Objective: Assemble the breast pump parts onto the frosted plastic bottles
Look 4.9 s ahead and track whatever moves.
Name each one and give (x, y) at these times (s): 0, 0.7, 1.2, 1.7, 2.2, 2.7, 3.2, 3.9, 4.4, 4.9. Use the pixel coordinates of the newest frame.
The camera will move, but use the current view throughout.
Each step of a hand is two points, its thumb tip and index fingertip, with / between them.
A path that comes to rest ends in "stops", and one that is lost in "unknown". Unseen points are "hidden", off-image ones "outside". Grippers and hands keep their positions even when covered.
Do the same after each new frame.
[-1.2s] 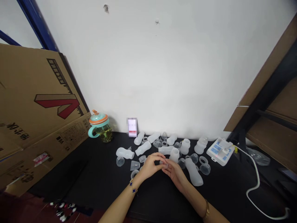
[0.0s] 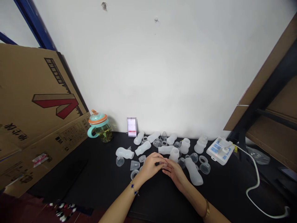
left hand: (166, 163)/(168, 164) (161, 153)/(161, 155) (162, 155)/(162, 149) (163, 160)/(166, 154) (162, 162)/(166, 156) (162, 161)/(163, 158) stops

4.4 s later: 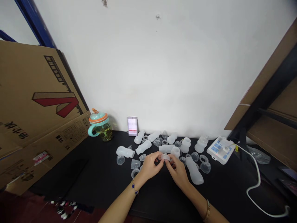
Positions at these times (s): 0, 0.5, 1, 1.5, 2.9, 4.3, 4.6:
left hand: (163, 160)/(164, 157) (163, 160)/(164, 159) (163, 161)/(164, 161) (163, 161)/(163, 161) (163, 161)/(161, 163) stops
right hand: (166, 160)/(164, 158) (166, 160)/(165, 159) (166, 160)/(165, 160) (166, 160)/(165, 160) (166, 161)/(167, 163) stops

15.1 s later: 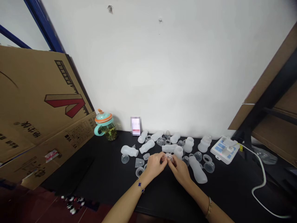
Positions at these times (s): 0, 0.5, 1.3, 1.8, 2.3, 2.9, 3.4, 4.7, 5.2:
right hand: (168, 159)/(170, 163) (168, 159)/(171, 164) (169, 159)/(169, 156) (169, 159)/(168, 158) (169, 159)/(170, 162) (169, 158)/(170, 163) (168, 159)/(170, 163) (169, 158)/(170, 163) (169, 158)/(168, 157)

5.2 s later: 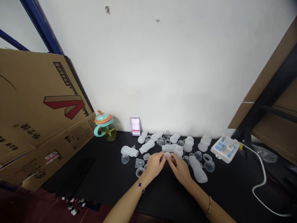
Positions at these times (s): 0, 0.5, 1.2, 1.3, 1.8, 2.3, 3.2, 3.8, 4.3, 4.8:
right hand: (169, 158)/(168, 157) (170, 158)/(169, 157) (169, 158)/(168, 158) (169, 158)/(169, 159) (169, 158)/(170, 161) (169, 158)/(170, 162) (169, 158)/(170, 163) stops

